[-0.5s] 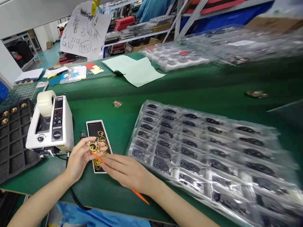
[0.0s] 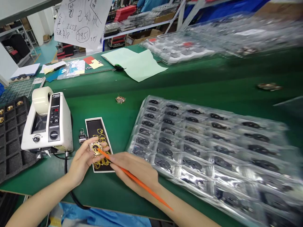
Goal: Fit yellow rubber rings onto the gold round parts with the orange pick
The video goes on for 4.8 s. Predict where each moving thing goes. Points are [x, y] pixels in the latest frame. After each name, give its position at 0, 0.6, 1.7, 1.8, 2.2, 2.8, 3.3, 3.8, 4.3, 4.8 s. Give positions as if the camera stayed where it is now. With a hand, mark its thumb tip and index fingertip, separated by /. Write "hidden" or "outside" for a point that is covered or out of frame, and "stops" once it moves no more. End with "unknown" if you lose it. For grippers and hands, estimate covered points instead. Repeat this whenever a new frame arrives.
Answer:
orange pick: [134, 178] [126, 181] [110, 175] [109, 169] [111, 164] [113, 154] [167, 115] [188, 108] [134, 128] [112, 142]
gold round watch case: [96, 148] [97, 151] [97, 155] [98, 154] [101, 158] [86, 145] [86, 144] [87, 145] [92, 147] [94, 148]
round metal case back: hidden hidden hidden hidden hidden hidden hidden hidden [120, 128] [96, 147]
left hand: [95, 150]/[98, 139] [101, 154]/[103, 143] [104, 157]/[105, 147] [104, 158]/[106, 147] [102, 166]/[108, 148] [91, 147]/[91, 139] [93, 148]/[90, 137] [93, 148]/[91, 137] [98, 153]/[95, 139] [102, 155]/[100, 139]
right hand: [111, 163]/[105, 162] [111, 164]/[101, 161] [110, 159]/[102, 155] [108, 156]/[102, 156] [107, 153]/[105, 156] [109, 153]/[116, 163] [162, 122]/[159, 122] [192, 111]/[197, 113] [125, 127]/[120, 131] [99, 145]/[100, 151]

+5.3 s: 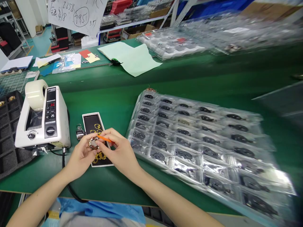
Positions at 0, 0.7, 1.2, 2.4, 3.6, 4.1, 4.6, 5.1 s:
orange pick: [105, 139] [99, 141] [98, 138] [102, 160] [111, 163] [110, 156] [114, 147] [122, 145]
gold round watch case: [94, 143] [92, 144] [92, 144] [90, 146] [89, 148] [90, 146] [93, 146] [95, 143]
left hand: [100, 149]/[100, 136] [99, 144]/[98, 139] [95, 144]/[95, 142] [98, 148]/[94, 142] [101, 152]/[90, 152] [99, 146]/[93, 149] [89, 146]/[97, 142] [52, 156]/[59, 154]
right hand: [99, 141]/[98, 146] [97, 141]/[96, 145] [97, 141]/[97, 146] [99, 146]/[95, 146] [98, 151]/[105, 161] [97, 146]/[106, 157] [96, 143]/[102, 155] [102, 143]/[107, 152]

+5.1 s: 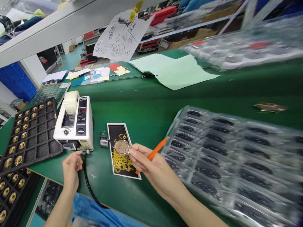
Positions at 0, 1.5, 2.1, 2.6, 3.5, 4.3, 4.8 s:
orange pick: [152, 154] [136, 156] [131, 155] [129, 156] [122, 168] [151, 199] [138, 193]
gold round watch case: [122, 148] [119, 163] [116, 161] [115, 169] [115, 181] [104, 165] [106, 167]
left hand: [78, 151]/[84, 152] [114, 162]/[112, 173] [103, 155]/[107, 154] [127, 177]/[126, 162] [107, 180]/[117, 179] [106, 177]/[106, 161] [104, 173]/[108, 161]
right hand: [130, 148]/[134, 160] [128, 162]/[125, 169] [125, 160]/[124, 167] [123, 164]/[116, 168] [116, 169]/[117, 177] [128, 180]/[115, 186] [121, 182]/[115, 179]

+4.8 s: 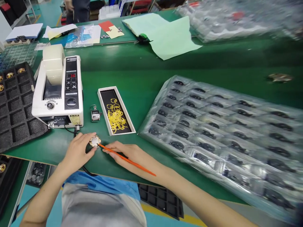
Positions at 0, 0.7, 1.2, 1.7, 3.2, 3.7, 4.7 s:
orange pick: [127, 160] [124, 163] [120, 163] [157, 157] [123, 138] [140, 125] [141, 125]
gold round watch case: [95, 141] [96, 142] [95, 142] [94, 145] [114, 124] [116, 121] [119, 124]
round metal case back: [95, 141] [95, 142] [95, 142] hidden [114, 122] [117, 120] [119, 124]
left hand: [93, 147]/[97, 135] [94, 147]/[98, 138] [94, 147]/[98, 140] [93, 147]/[97, 137] [121, 122]/[117, 119] [118, 120]/[116, 116] [121, 122]/[119, 119]
right hand: [111, 153]/[105, 151] [107, 151]/[105, 153] [109, 152]/[101, 150] [129, 139]/[120, 148] [121, 125]/[113, 124] [122, 124]/[121, 126] [122, 121]/[122, 126]

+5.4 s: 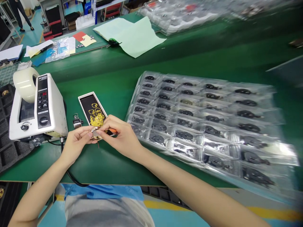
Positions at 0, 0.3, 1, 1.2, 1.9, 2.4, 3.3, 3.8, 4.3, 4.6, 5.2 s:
orange pick: [113, 131] [112, 130] [111, 131] [111, 131] [115, 159] [120, 164] [102, 70] [124, 88] [154, 100] [137, 118] [123, 135]
gold round watch case: [96, 133] [97, 133] [96, 134] [96, 134] [96, 144] [99, 154] [94, 81] [95, 78] stops
gold round watch case: hidden hidden hidden hidden hidden hidden outside [15, 123] [57, 126] [89, 129] [86, 127]
left hand: [96, 132]/[97, 128] [97, 133]/[97, 128] [97, 133]/[97, 129] [97, 133]/[97, 128] [92, 145]/[96, 148] [94, 156]/[96, 162] outside outside unknown
right hand: [98, 130]/[102, 136] [99, 129]/[103, 137] [99, 130]/[102, 137] [99, 130]/[102, 137] [105, 143]/[98, 146] [106, 151]/[104, 157] [99, 79]/[104, 80] [124, 89]/[123, 94] [139, 93]/[124, 106] [128, 111]/[108, 118] [105, 133]/[97, 135]

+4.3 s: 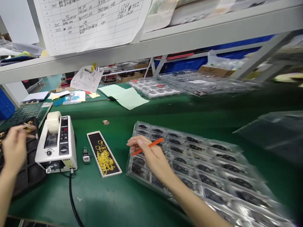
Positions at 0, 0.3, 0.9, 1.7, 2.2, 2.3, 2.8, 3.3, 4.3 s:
orange pick: [148, 146] [137, 158] [128, 172] [125, 168] [131, 165] [130, 165] [127, 171] [123, 186] [141, 173]
gold round watch case: [73, 155] [100, 162] [97, 160] [96, 161] [97, 161] [97, 160] [97, 160] [97, 159] [100, 169]
right hand: [136, 140]/[128, 148] [130, 151]/[116, 155] [114, 168]/[106, 169] [115, 162]/[110, 170] [118, 160]/[112, 166] [118, 161]/[112, 168] [112, 168]/[106, 168] [112, 178]/[101, 177] [123, 166]/[113, 164]

